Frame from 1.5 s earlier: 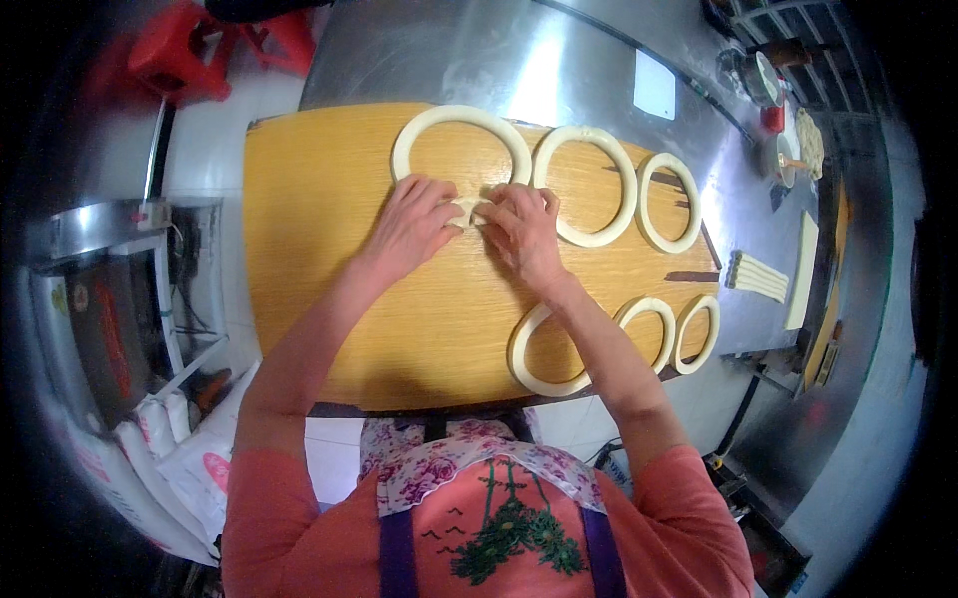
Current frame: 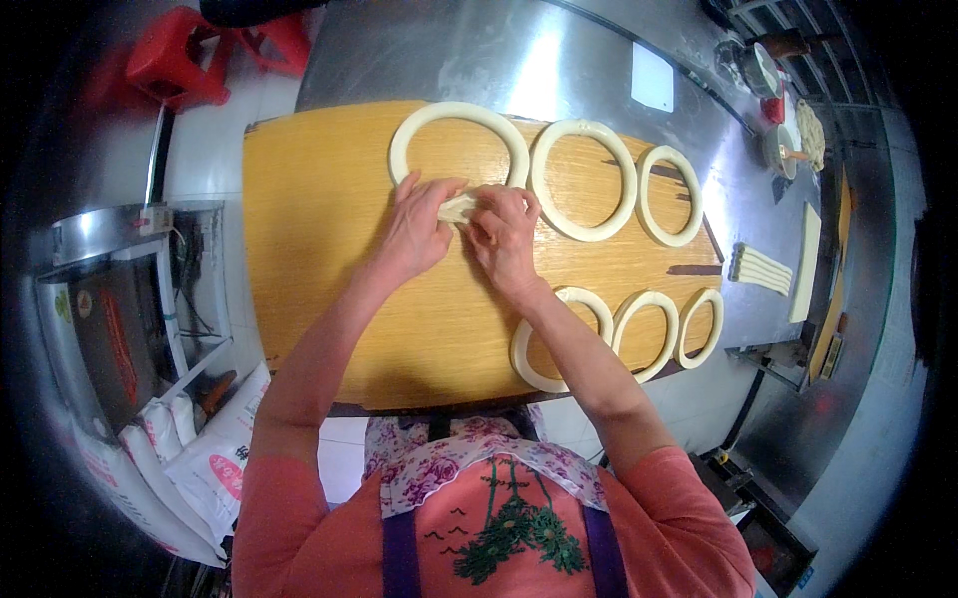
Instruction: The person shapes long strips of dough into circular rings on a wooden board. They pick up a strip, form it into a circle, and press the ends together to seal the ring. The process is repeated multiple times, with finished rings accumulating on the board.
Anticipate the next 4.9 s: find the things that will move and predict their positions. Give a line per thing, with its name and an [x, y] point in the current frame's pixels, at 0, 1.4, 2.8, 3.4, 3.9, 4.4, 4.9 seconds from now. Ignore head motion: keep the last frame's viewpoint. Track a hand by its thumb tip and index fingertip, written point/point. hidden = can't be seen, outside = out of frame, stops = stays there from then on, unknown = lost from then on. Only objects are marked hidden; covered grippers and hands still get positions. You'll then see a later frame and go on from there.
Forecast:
dough ring: [458, 160] [458, 165] [450, 181] [455, 169] stops
left hand: [437, 223]/[460, 184] [461, 263]/[477, 226] [440, 138]/[440, 114] [432, 133]/[436, 95] [456, 205]/[455, 168] [479, 236]/[490, 213] [442, 118]/[439, 98]
right hand: [468, 228]/[473, 219] [544, 227]/[542, 211] [487, 150]/[494, 131] [501, 178]/[503, 152] [508, 162]/[517, 136] [486, 137]/[496, 119] [469, 127]/[476, 108]

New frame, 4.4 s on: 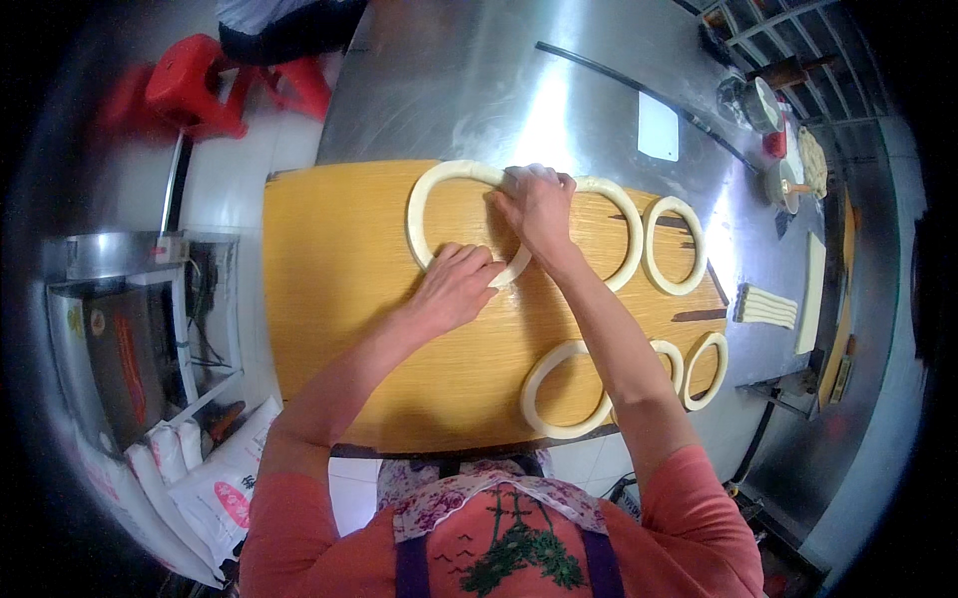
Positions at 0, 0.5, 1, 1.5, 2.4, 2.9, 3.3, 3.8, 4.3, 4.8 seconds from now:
left hand: [491, 291]/[502, 269] [457, 176]/[454, 155] [468, 170]/[469, 163] [452, 185]/[450, 159] [479, 207]/[490, 188] [633, 368]/[637, 344] [727, 370]/[744, 341] [734, 334]/[748, 310] [730, 343]/[739, 317] [719, 335]/[728, 315]
right hand: [499, 194]/[508, 177] [483, 184]/[489, 165] [481, 183]/[483, 167] [521, 206]/[520, 175] [597, 368]/[600, 352] [676, 465]/[684, 453] [730, 408]/[739, 396] [758, 334]/[769, 319] [758, 334]/[769, 316] [768, 337]/[775, 321]

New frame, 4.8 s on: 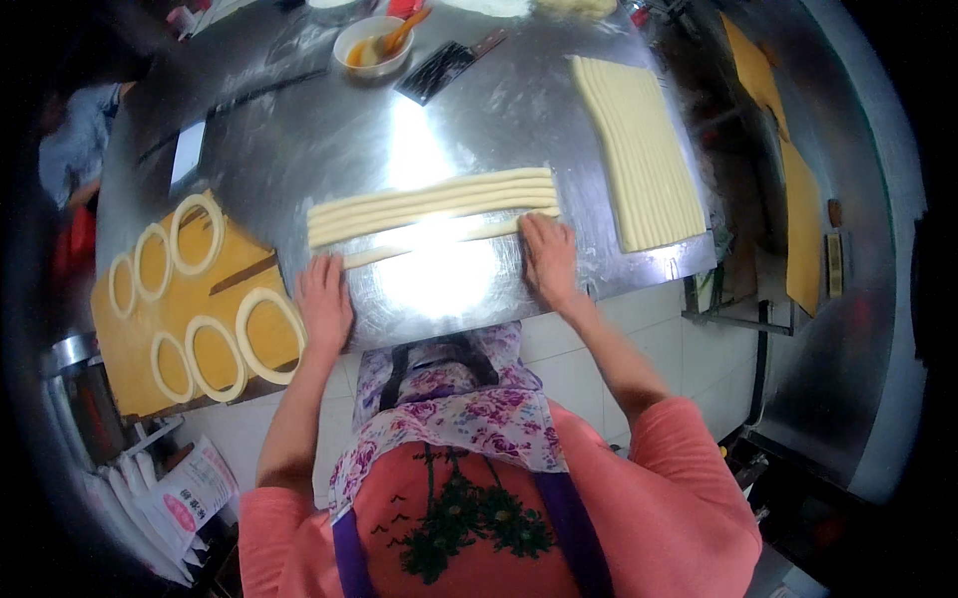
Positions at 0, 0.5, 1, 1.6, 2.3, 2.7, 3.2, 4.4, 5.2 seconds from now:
long dough strip: [434, 241] [435, 243] [457, 282] [480, 271] [469, 278] [363, 382] [166, 425] [150, 370] [140, 375]
left hand: [341, 285]/[335, 255] [330, 288]/[327, 267] [340, 312]/[338, 284] [352, 304]/[347, 293] [374, 304]/[369, 303] [280, 391]/[282, 389] [137, 429]/[135, 425] [147, 353]/[143, 344] [162, 403]/[163, 396]
right hand: [529, 249]/[523, 220] [561, 245]/[556, 233] [607, 265]/[603, 247] [387, 295]/[382, 285] [602, 269]/[597, 255] [527, 293]/[534, 285] [184, 354]/[187, 340] [164, 342]/[165, 333] [170, 399]/[172, 395]

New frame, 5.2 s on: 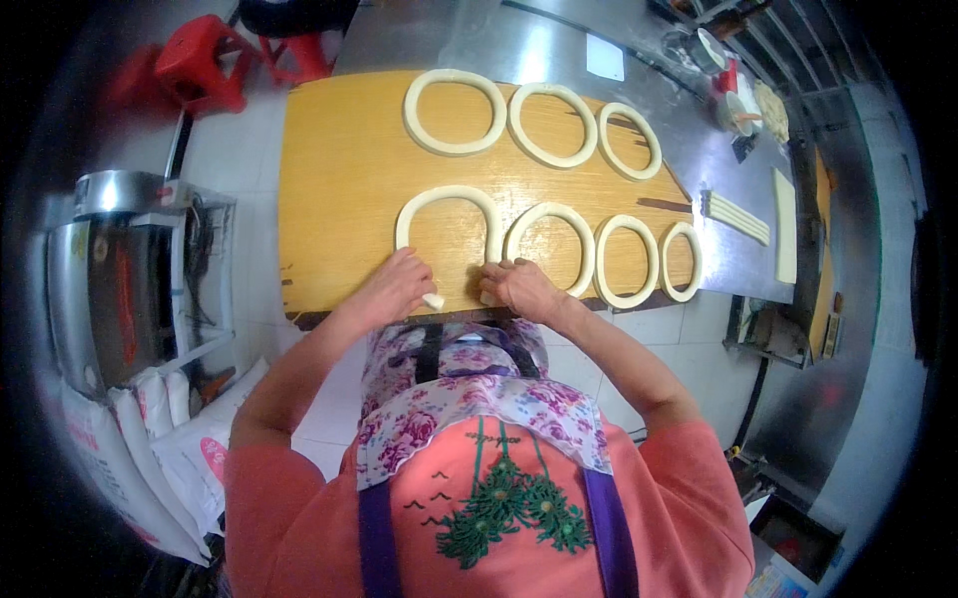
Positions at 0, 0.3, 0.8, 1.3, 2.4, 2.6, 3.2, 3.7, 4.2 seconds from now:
left hand: [415, 302]/[428, 291] [435, 295]/[443, 272] [419, 229]/[418, 199] [433, 297]/[439, 282] [439, 303]/[445, 285] [438, 300]/[444, 286] [435, 304]/[442, 288] [439, 294]/[443, 282] [446, 295]/[444, 278]
right hand: [494, 295]/[489, 290] [488, 289]/[486, 284] [497, 231]/[498, 201] [479, 299]/[475, 289] [487, 298]/[479, 284] [480, 294]/[476, 288] [486, 214]/[493, 199] [467, 295]/[459, 276] [471, 293]/[461, 278]

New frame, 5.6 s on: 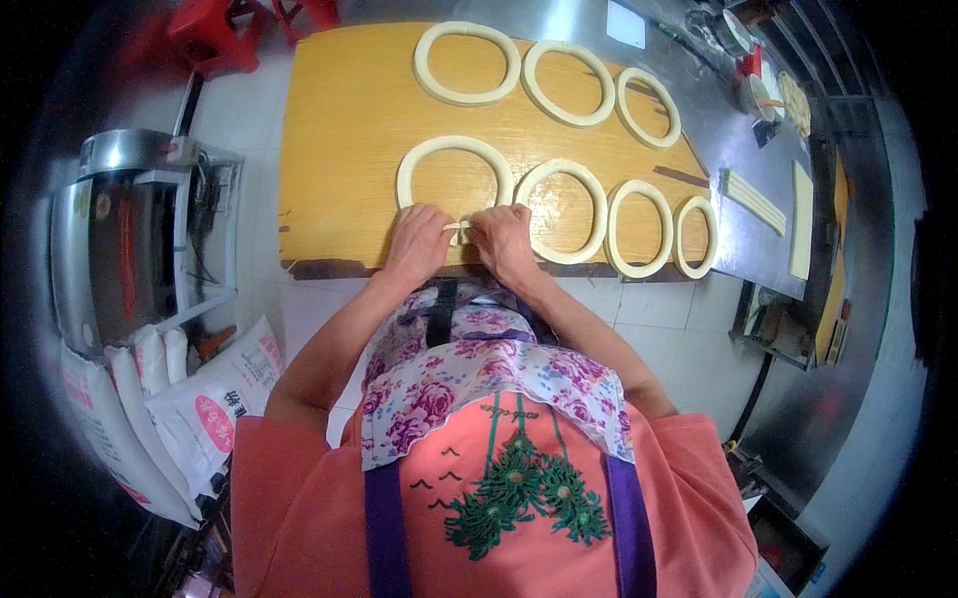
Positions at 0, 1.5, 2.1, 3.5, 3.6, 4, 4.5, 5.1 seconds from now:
left hand: [449, 233]/[448, 224] [442, 236]/[450, 212] [440, 248]/[450, 229] [451, 238]/[451, 230] [452, 238]/[453, 229] [447, 243]/[452, 228] [435, 239]/[439, 213] [435, 238]/[455, 198]
right hand: [476, 231]/[474, 226] [460, 240]/[464, 226] [481, 253]/[473, 236] [473, 238]/[470, 226] [472, 238]/[468, 227] [471, 247]/[470, 230] [464, 245]/[465, 234] [463, 248]/[465, 240]

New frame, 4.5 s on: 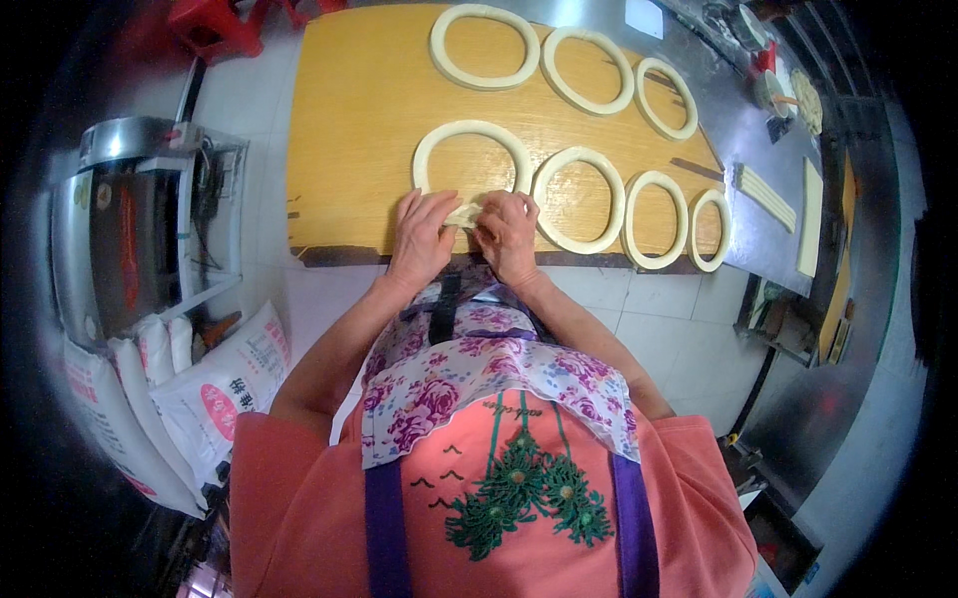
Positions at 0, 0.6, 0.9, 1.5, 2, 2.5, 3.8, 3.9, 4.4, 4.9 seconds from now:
long dough strip: [472, 173] [471, 174] [473, 174] [470, 173] [471, 174] [473, 175] [470, 176] [472, 175] [485, 145] [471, 191]
left hand: [450, 226]/[455, 200] [450, 224]/[471, 184] [449, 222]/[472, 182] [462, 218]/[484, 182] [476, 218]/[484, 189] [454, 221]/[476, 184] [426, 161]/[413, 132] [426, 156]/[413, 133] [414, 162]/[429, 138] [443, 157]/[440, 140]
right hand: [480, 232]/[481, 221] [478, 235]/[481, 228] [478, 245]/[473, 231] [484, 250]/[479, 227] [521, 256]/[513, 230] [486, 259]/[476, 233] [511, 161]/[525, 146] [509, 157]/[523, 145] [540, 163]/[537, 131] [522, 176]/[524, 155]

